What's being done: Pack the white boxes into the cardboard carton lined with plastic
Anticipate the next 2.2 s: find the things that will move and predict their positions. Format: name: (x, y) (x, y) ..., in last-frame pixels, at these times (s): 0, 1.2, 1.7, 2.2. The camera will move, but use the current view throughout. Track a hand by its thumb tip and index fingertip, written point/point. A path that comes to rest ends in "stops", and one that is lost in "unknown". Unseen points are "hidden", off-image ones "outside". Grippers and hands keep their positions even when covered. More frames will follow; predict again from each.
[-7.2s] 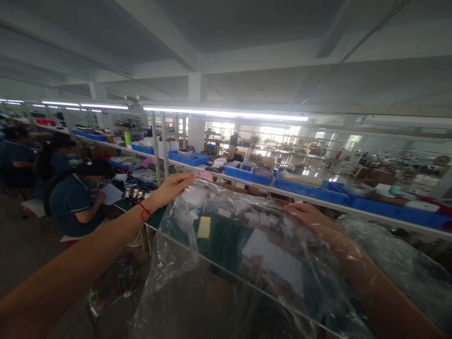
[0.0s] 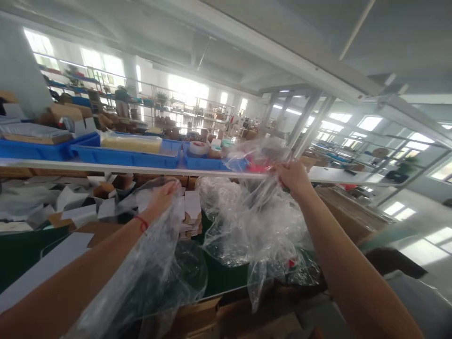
large clear plastic bag: (145, 264) (184, 257) stops
clear plastic liner sheet: (263, 198) outside hidden outside
left hand: (183, 189)/(184, 183) (311, 179)/(308, 191) outside (305, 317)/(301, 321)

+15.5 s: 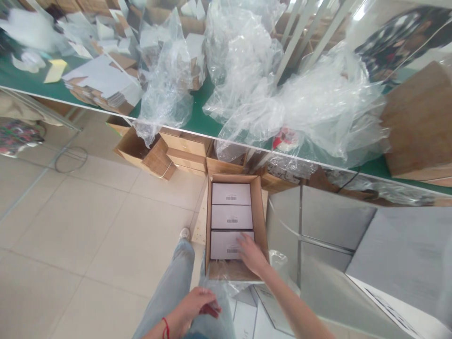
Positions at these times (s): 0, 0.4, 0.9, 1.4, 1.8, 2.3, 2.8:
clear plastic liner sheet: (237, 281) (242, 276) (242, 248) (235, 241) (232, 236) (234, 233) (232, 231)
left hand: (219, 294)/(217, 306) (219, 271)/(220, 282) (223, 235)/(229, 240) (225, 234)/(230, 223) (222, 217)/(223, 219) (229, 224)/(232, 223) (233, 217)/(233, 221)
right hand: (244, 252)/(239, 240) (273, 277)/(269, 279) (257, 251)/(255, 255) (247, 236)/(248, 224) (242, 212)/(242, 215) (240, 226)/(240, 214) (242, 210)/(241, 204)

